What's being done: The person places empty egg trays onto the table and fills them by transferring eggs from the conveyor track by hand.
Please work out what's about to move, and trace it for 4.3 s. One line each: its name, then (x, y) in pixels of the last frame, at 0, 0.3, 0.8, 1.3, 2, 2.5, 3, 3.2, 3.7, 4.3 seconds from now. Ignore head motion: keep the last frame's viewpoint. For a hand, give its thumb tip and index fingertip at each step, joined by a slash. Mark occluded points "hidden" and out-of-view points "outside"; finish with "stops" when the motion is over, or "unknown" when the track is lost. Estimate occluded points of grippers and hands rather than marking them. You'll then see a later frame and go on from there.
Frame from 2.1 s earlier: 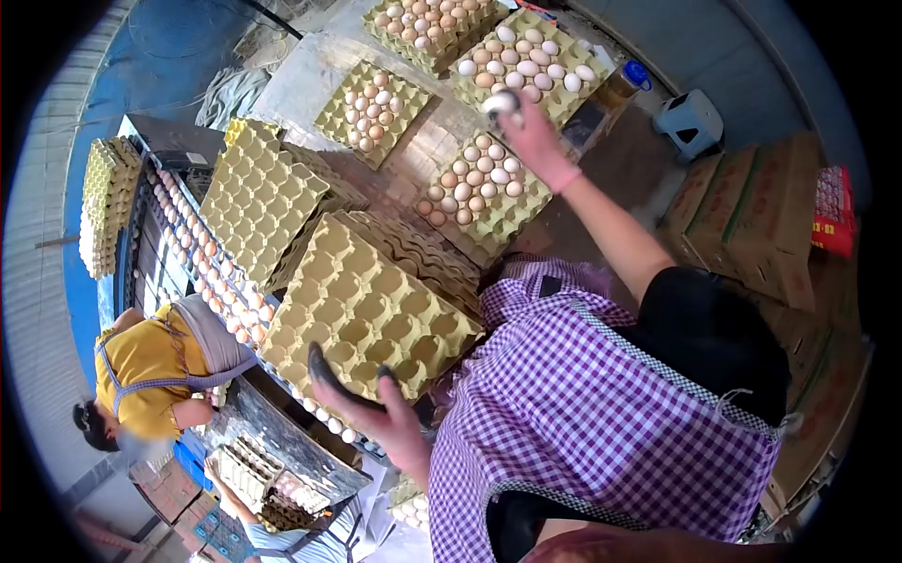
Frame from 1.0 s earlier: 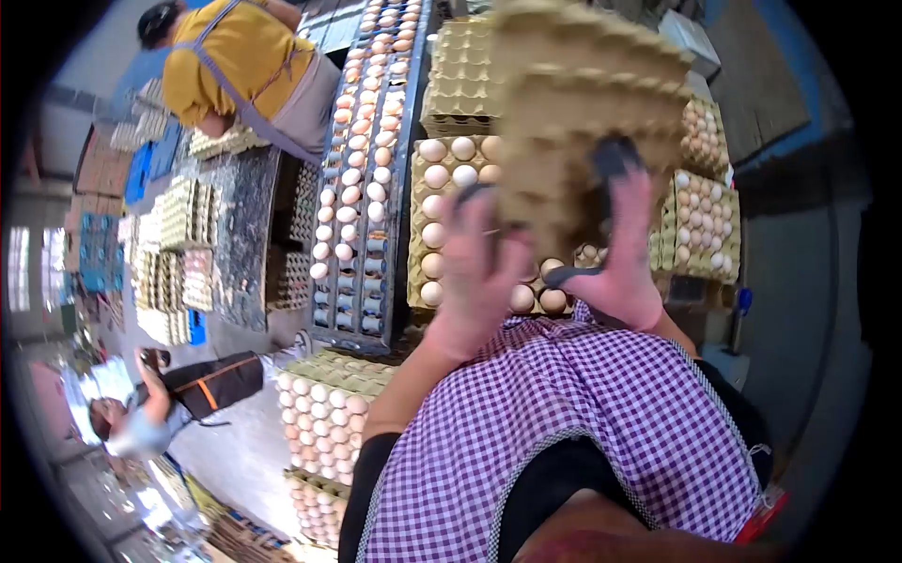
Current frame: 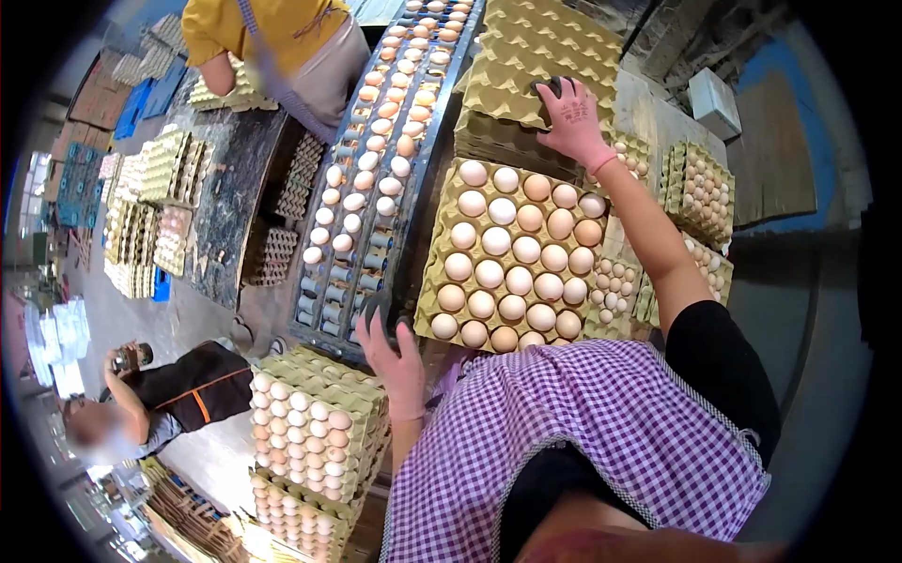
yellow-green pulp egg tray: (544, 63) (532, 100) stops
left hand: (403, 325)/(381, 305) (431, 319)/(406, 296) (469, 310)/(434, 286) (462, 306)/(435, 286) (458, 300)/(432, 285) (456, 305)/(432, 288) (451, 306)/(428, 288) stops
right hand: (542, 131)/(539, 85) (519, 126)/(527, 87) (526, 148)/(517, 107) (520, 148)/(516, 106) (487, 57)/(482, 27) (505, 222)/(494, 187) (505, 220)/(493, 185) (504, 219)/(494, 186) (503, 219)/(493, 186) (548, 166)/(541, 157)

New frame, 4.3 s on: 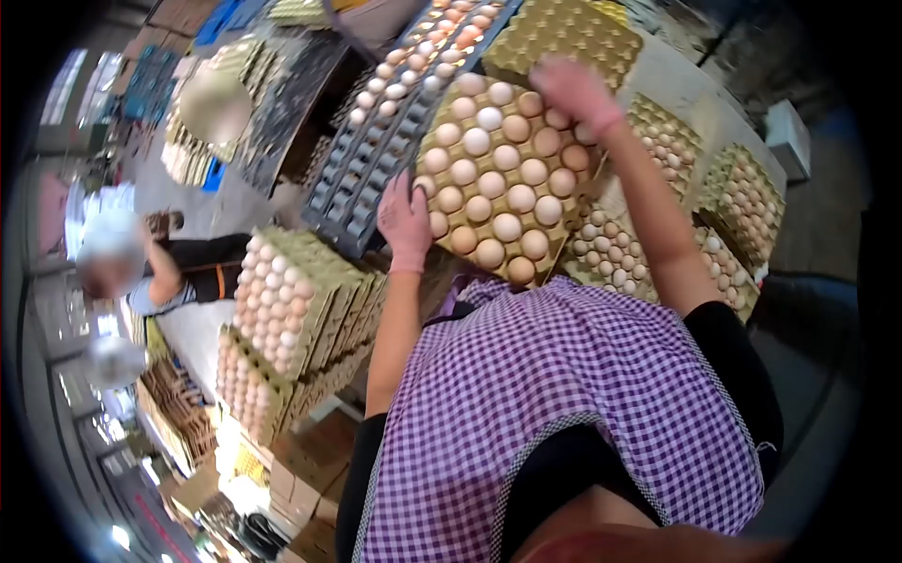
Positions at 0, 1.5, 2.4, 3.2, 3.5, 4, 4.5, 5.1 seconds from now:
handful of pale eggs: hidden hidden (460, 229) (516, 224) (514, 224) (560, 118) (650, 245) (561, 244)
handful of pale eggs: hidden hidden (489, 254) (523, 247) (535, 244) (582, 157) (630, 293) (574, 290)
left hand: (418, 189)/(405, 172) (410, 192)/(402, 174) (451, 263)/(462, 233) (504, 247)/(522, 224) (510, 240)/(514, 225) (570, 122)/(576, 100) (655, 266)/(651, 240) (565, 259)/(560, 239)
right hand: (544, 84)/(541, 77) (546, 115)/(551, 95) (490, 279)/(502, 256) (543, 263)/(568, 240) (527, 259)/(544, 239) (576, 155)/(600, 164) (631, 295)/(635, 288) (566, 284)/(584, 287)

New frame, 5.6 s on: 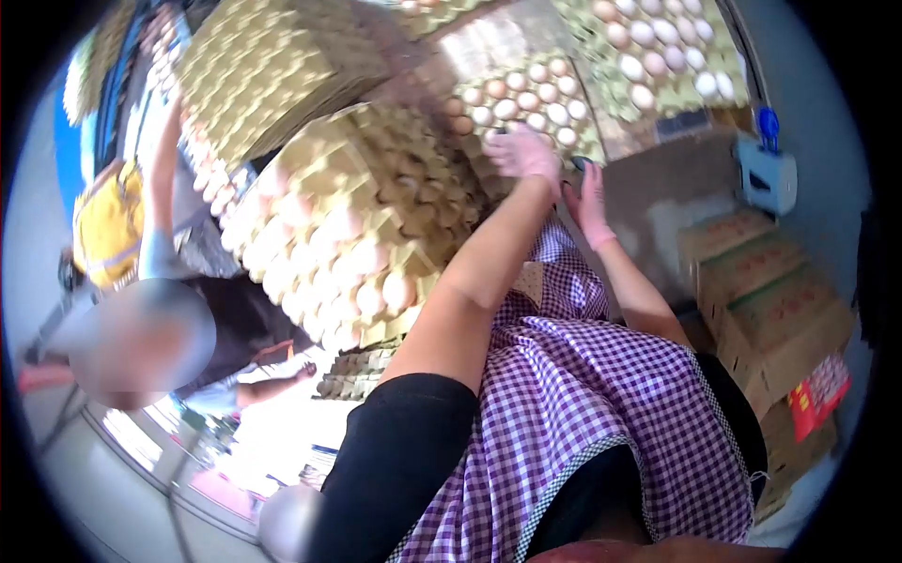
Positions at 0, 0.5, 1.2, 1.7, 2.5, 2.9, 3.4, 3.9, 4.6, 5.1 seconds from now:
handful of pale eggs: hidden hidden (215, 331) (250, 318) (283, 341) hidden hidden hidden hidden hidden
handful of brownish eggs: hidden hidden (312, 122) (327, 173) (267, 234) hidden hidden hidden hidden hidden
pair of white eggs: hidden hidden (299, 278) (299, 278) (299, 278) (299, 278) (325, 266) (284, 296) (299, 255) (329, 281)
handful of pale eggs: hidden hidden hidden hidden hidden (291, 270) (381, 250) (351, 267) (340, 299) (301, 266)
left hand: (519, 122)/(500, 136) (232, 219)/(224, 204) (244, 253)/(219, 226) (278, 242)/(278, 230) (303, 304)/(296, 312) (273, 302)/(241, 297) (299, 251)/(269, 225) (291, 322)/(266, 288) (307, 299)/(286, 280) (326, 299)/(318, 299)
right hand: (564, 184)/(579, 158) (238, 216)/(220, 163) (336, 178)/(304, 173) (331, 214)/(289, 203) (263, 258)/(252, 250) (186, 269)/(168, 231) (366, 215)/(336, 194) (352, 245)/(332, 216) (357, 294)/(323, 270) (301, 273)/(289, 257)

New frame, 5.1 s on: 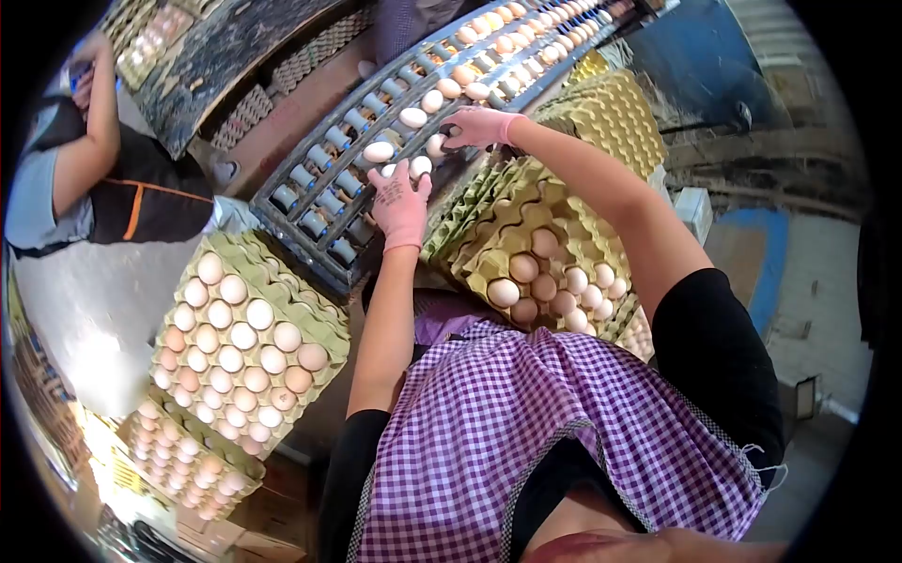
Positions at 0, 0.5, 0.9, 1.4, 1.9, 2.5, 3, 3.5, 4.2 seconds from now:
pair of white eggs: (406, 169) (425, 164) (425, 164) (425, 164) hidden hidden hidden hidden hidden
handful of pale eggs: (443, 142) (473, 117) (474, 117) hidden hidden hidden hidden hidden hidden
handful of pale eggs: (540, 251) (540, 251) (540, 251) (540, 251) (545, 251) (544, 253) (514, 285) (474, 248) (356, 170)
handful of pale eggs: hidden hidden hidden (601, 280) (595, 291) (633, 306) (580, 297) (562, 291) (450, 149)
left hand: (427, 180)/(401, 161) (399, 200)/(373, 176) (392, 182)/(364, 167) (386, 171)/(363, 157) (553, 243)/(568, 230) (536, 265)/(548, 236) (498, 303)/(514, 284) (477, 262)/(460, 229) (382, 163)/(356, 144)
right hand: (451, 147)/(446, 126) (479, 115)/(485, 97) (478, 88)/(490, 73) (619, 116)/(618, 93) (577, 281)/(590, 263) (614, 305)/(615, 290) (573, 298)/(576, 274) (544, 302)/(557, 281) (437, 136)/(445, 124)

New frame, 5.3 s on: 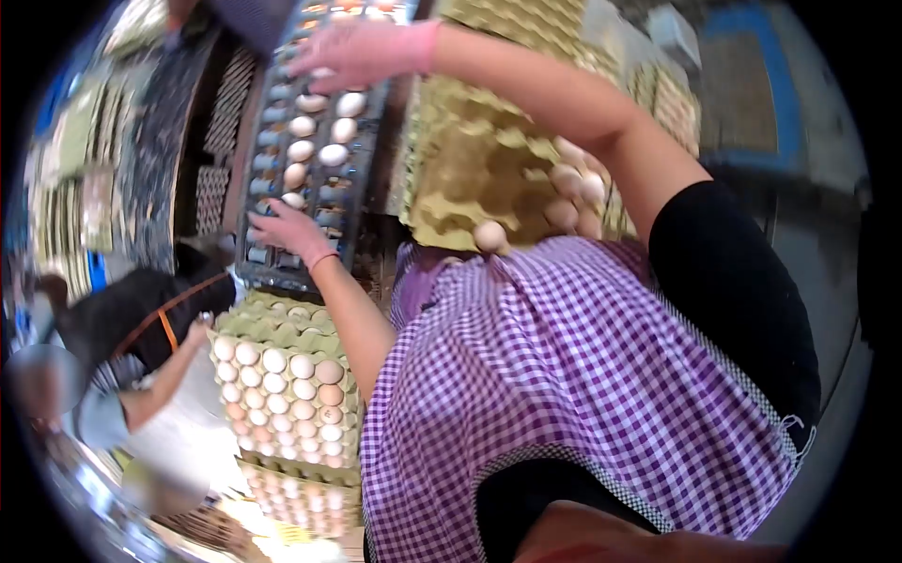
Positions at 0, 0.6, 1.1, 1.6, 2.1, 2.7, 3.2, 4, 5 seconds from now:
white egg: hidden (585, 186) (609, 174) (697, 145) hidden hidden hidden hidden hidden
handful of pale eggs: hidden (567, 150) (567, 150) (567, 150) (567, 150) (568, 147) (563, 207) (466, 214) (321, 199)
handful of pale eggs: hidden (588, 168) (588, 168) (588, 168) (588, 168) (585, 162) (583, 182) (581, 195) (333, 156)
left hand: (276, 193)/(254, 205) (566, 202)/(579, 175) (622, 174)/(608, 164) (578, 150)/(549, 114) (571, 141)/(542, 107) (562, 156)/(583, 132) (571, 223)/(570, 194) (493, 231)/(478, 220) (329, 198)/(302, 204)
right hand: (323, 91)/(298, 70) (621, 208)/(631, 188) (618, 211)/(630, 169) (700, 141)/(703, 146) (699, 120)/(698, 119) (596, 163)/(598, 138) (595, 195)/(597, 166) (592, 225)/(589, 205) (334, 169)/(317, 149)

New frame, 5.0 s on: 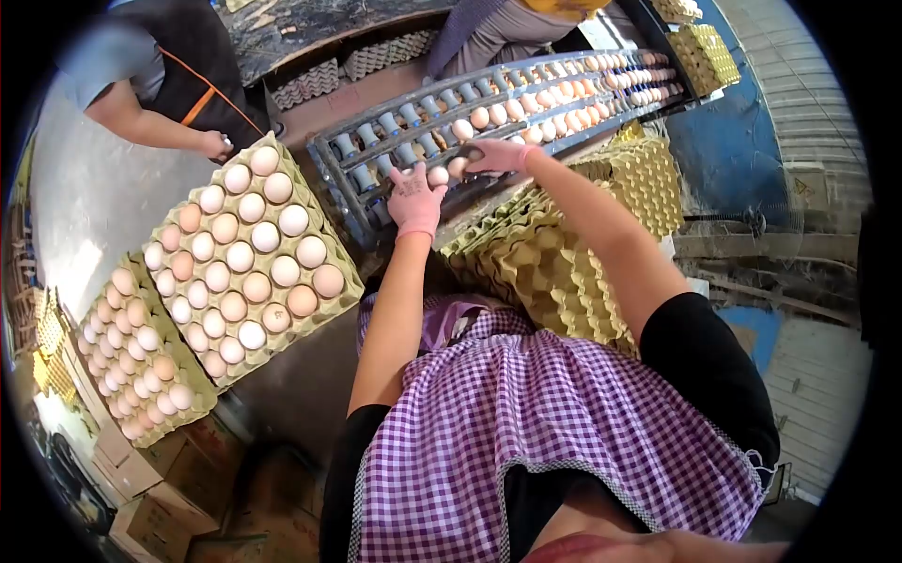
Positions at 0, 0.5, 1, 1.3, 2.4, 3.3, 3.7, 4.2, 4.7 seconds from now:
yellow-green pulp egg tray: (571, 289) (571, 289) (571, 289) (571, 289) (676, 229) (645, 198) stops
brown egg: hidden hidden (559, 363) (596, 343) (501, 140) hidden hidden hidden hidden
handful of pale eggs: hidden hidden hidden hidden (609, 209) (594, 216) (619, 197) (575, 209) (436, 102)
handful of pale eggs: hidden hidden hidden hidden (626, 249) (625, 252) (652, 273) (606, 239) (479, 94)
left hand: (445, 183)/(418, 165) (420, 183)/(394, 167) (565, 327)/(583, 301) (597, 362)/(616, 323) (510, 135)/(484, 107) (605, 239)/(621, 226) (638, 214)/(638, 194) (582, 226)/(593, 210) (448, 99)/(426, 89)
right hand: (467, 171)/(463, 148) (615, 199)/(613, 164) (552, 376)/(573, 357) (574, 353)/(612, 333) (661, 278)/(685, 261) (609, 249)/(623, 239) (639, 266)/(649, 256) (592, 253)/(604, 233) (482, 106)/(481, 87)

